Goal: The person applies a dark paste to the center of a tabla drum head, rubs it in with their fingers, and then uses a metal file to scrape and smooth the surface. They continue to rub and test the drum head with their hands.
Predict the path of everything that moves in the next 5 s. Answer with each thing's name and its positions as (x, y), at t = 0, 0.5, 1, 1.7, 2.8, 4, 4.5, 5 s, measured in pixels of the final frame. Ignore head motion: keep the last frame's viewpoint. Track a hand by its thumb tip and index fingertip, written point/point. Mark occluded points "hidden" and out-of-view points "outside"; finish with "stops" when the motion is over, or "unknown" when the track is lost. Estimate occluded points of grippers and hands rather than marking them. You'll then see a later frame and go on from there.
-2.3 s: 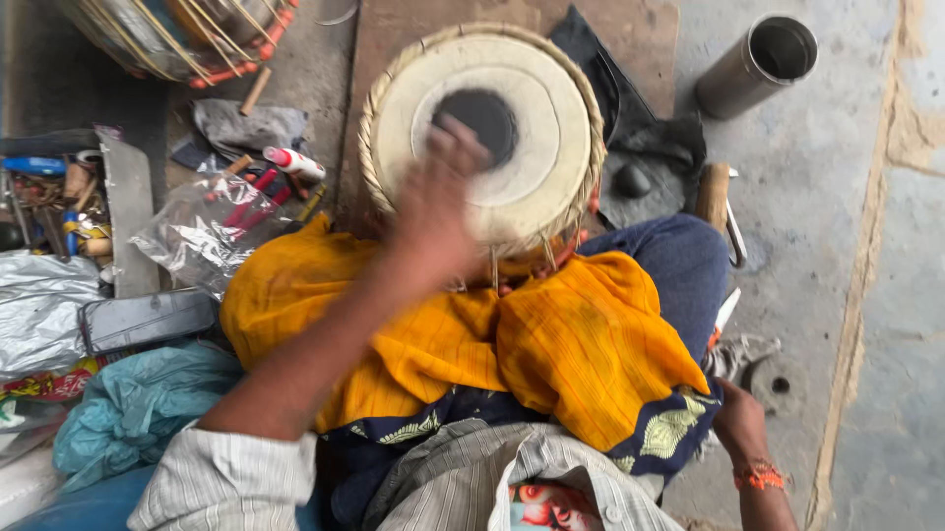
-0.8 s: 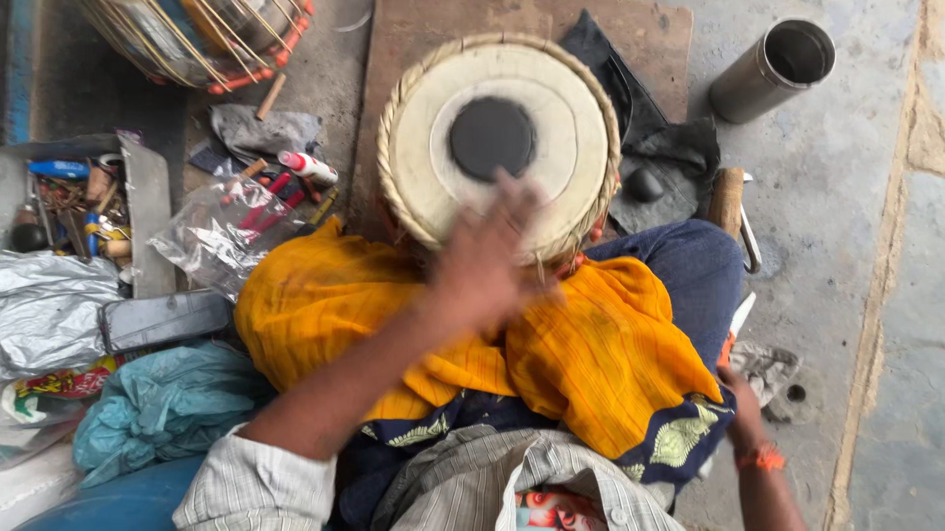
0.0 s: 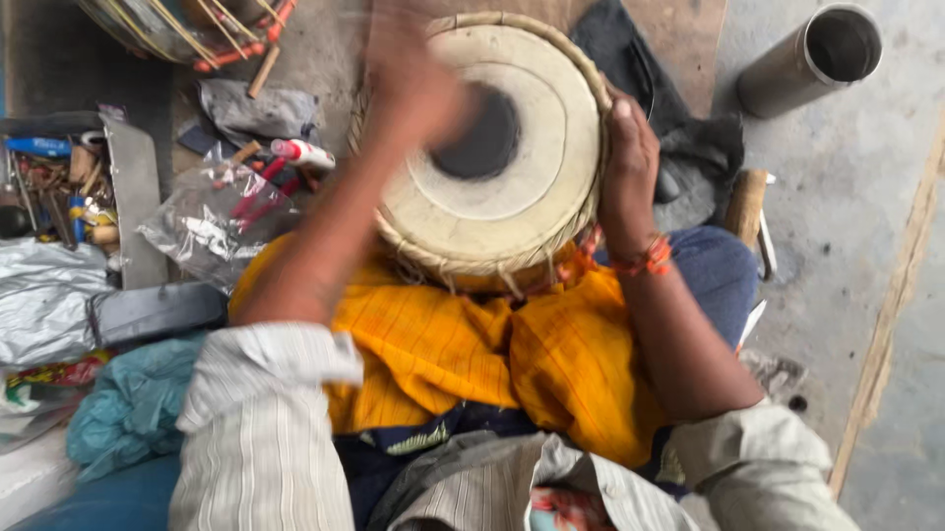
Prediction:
tabla drum with cream head and black center: (484, 150) (479, 154) (476, 151) (479, 139) (479, 139) (479, 139) (512, 158) (521, 175)
small round black polishing stone: (664, 186) (664, 186) (661, 184) (760, 270) hidden (598, 133) hidden hidden
left hand: (505, 104)/(463, 21) (574, 146)/(564, 47) (487, 160)/(446, 53) (536, 207)/(498, 112) (549, 227)/(522, 128) (551, 176)/(517, 83) (462, 68)/(450, 44) (481, 72)/(474, 49)
right hand: (624, 107)/(593, 83) (629, 137)/(606, 112) (641, 149)/(655, 135) (724, 247)/(748, 256) outside (581, 58)/(597, 44) (548, 105)/(543, 74) (509, 247)/(493, 227)

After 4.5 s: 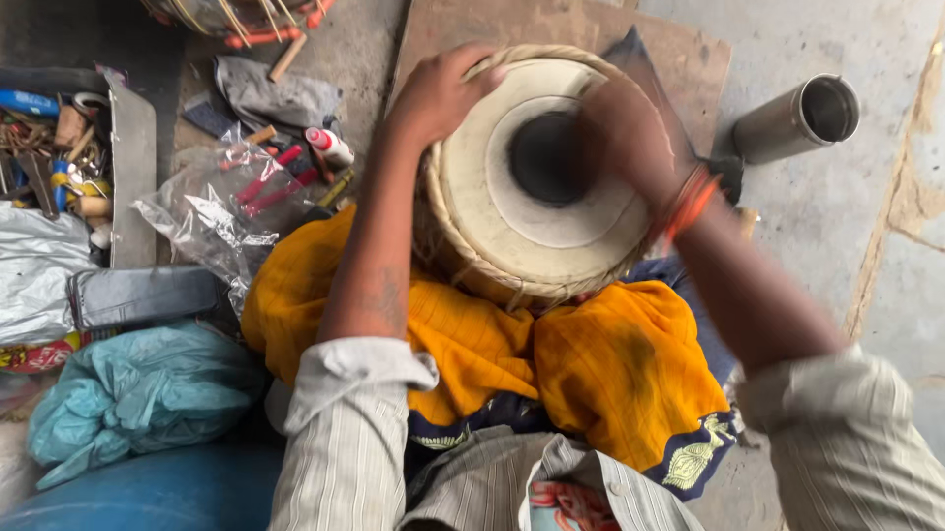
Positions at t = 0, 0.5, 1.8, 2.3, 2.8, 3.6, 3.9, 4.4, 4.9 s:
tabla drum with cream head and black center: (540, 174) (556, 191) (557, 203) (560, 195) (554, 205) (549, 196) stops
left hand: (501, 83)/(488, 59) (525, 90)/(515, 67) (504, 74)/(513, 81) (505, 76)/(514, 83) (508, 79)/(513, 81) (521, 101)/(514, 67) stops
right hand: (586, 129)/(585, 99) (539, 258)/(526, 237) (522, 119)/(524, 94) (482, 301)/(472, 280) (515, 120)/(524, 96) (547, 191)/(560, 169) (576, 137)/(592, 106) (524, 268)/(520, 243) (548, 223)/(545, 199)

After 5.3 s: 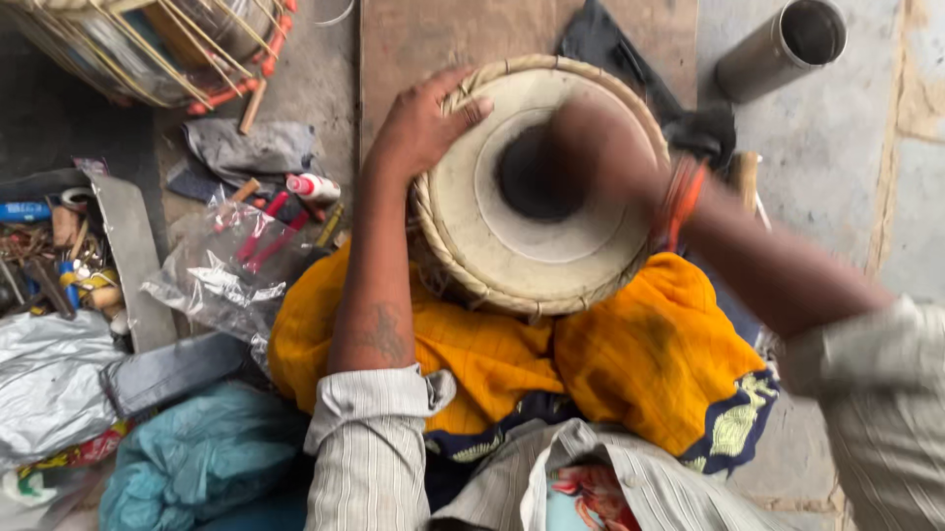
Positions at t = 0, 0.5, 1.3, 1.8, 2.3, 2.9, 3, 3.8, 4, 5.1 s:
tabla drum with cream head and black center: (537, 187) (540, 191) (549, 188) (536, 173) (541, 177) (542, 178) (542, 180) (558, 186) (556, 186) (557, 168)
left hand: (488, 109)/(466, 70) (480, 88)/(471, 69) (470, 85)/(471, 81) (452, 79)/(440, 67) (487, 113)/(472, 54) (494, 113)/(475, 54) (490, 113)/(473, 55) (491, 94)/(483, 69) (483, 89)/(482, 71) (486, 84)/(451, 47)
right hand: (548, 157)/(542, 134) (499, 172)/(487, 157) (481, 282)/(466, 267) (526, 147)/(529, 129) (529, 170)/(531, 149) (564, 122)/(576, 103) (531, 215)/(536, 193) (496, 254)/(498, 228) (496, 201)/(503, 173) (519, 282)/(537, 252)

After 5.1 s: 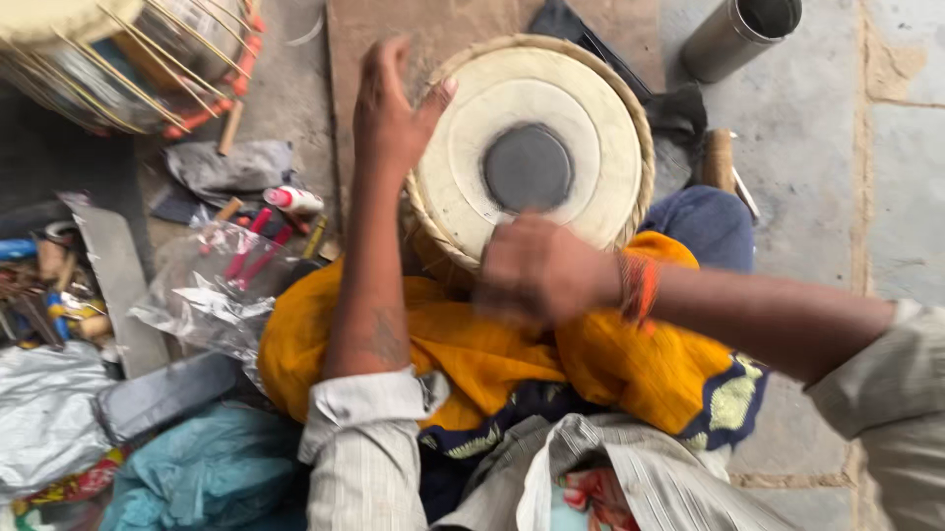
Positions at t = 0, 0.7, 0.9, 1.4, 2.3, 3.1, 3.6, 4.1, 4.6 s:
tabla drum with cream head and black center: (527, 162) (534, 166) (527, 168) (518, 172) (525, 174) (518, 185) (512, 189) (520, 189) (525, 190)
left hand: (448, 86)/(412, 54) (469, 108)/(438, 53) (470, 108)/(445, 53) (466, 116)/(423, 54) (474, 124)/(441, 66) (470, 136)/(441, 75) (475, 134)/(452, 64) (465, 120)/(450, 69) (446, 102)/(446, 80)
right hand: (497, 275)/(512, 244) (510, 268)/(531, 235) (533, 143)/(571, 125) (497, 288)/(523, 247) (511, 185)/(534, 164) (520, 261)/(507, 238) unknown

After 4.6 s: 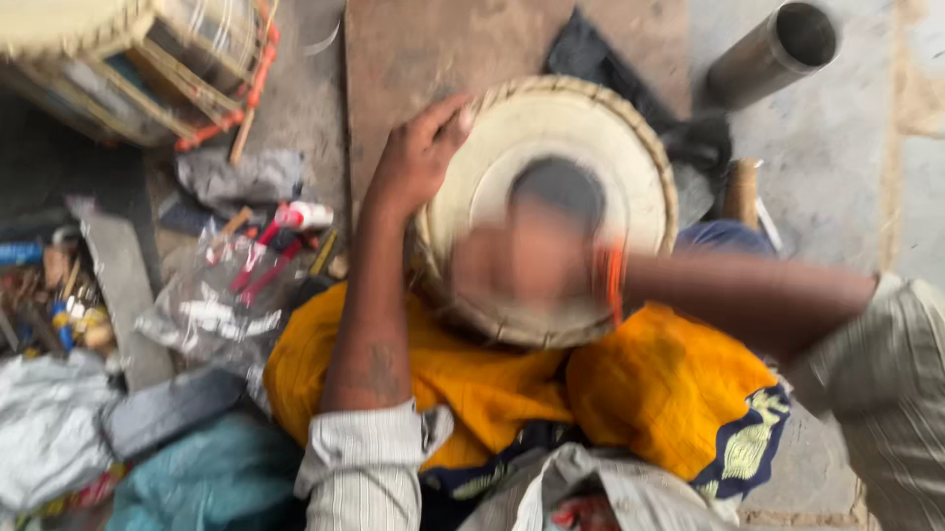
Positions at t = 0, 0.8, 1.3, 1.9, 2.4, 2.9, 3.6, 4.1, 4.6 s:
tabla drum with cream head and black center: (545, 212) (539, 214) (538, 209) (537, 201) (532, 206) (523, 203) (527, 203) (529, 205) (536, 206)
left hand: (468, 120)/(468, 96) (466, 117)/(469, 95) (464, 114)/(465, 91) (458, 109)/(454, 85) (455, 115)/(456, 93) (452, 111)/(446, 84) (459, 116)/(450, 90) stops

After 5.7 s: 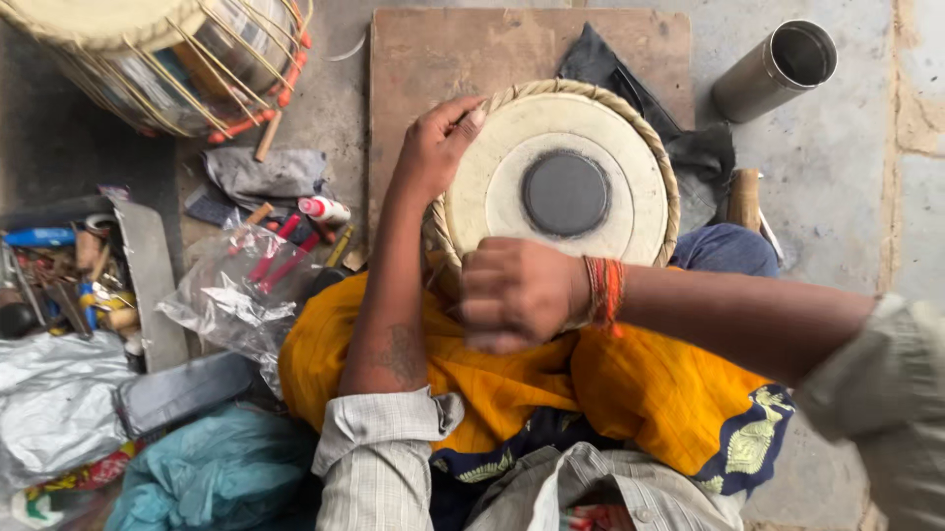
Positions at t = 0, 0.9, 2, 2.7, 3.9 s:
right hand: (486, 293)/(479, 272) (555, 177)/(561, 147) (569, 173)/(596, 164) (523, 238)/(546, 216) (464, 156)/(496, 134)

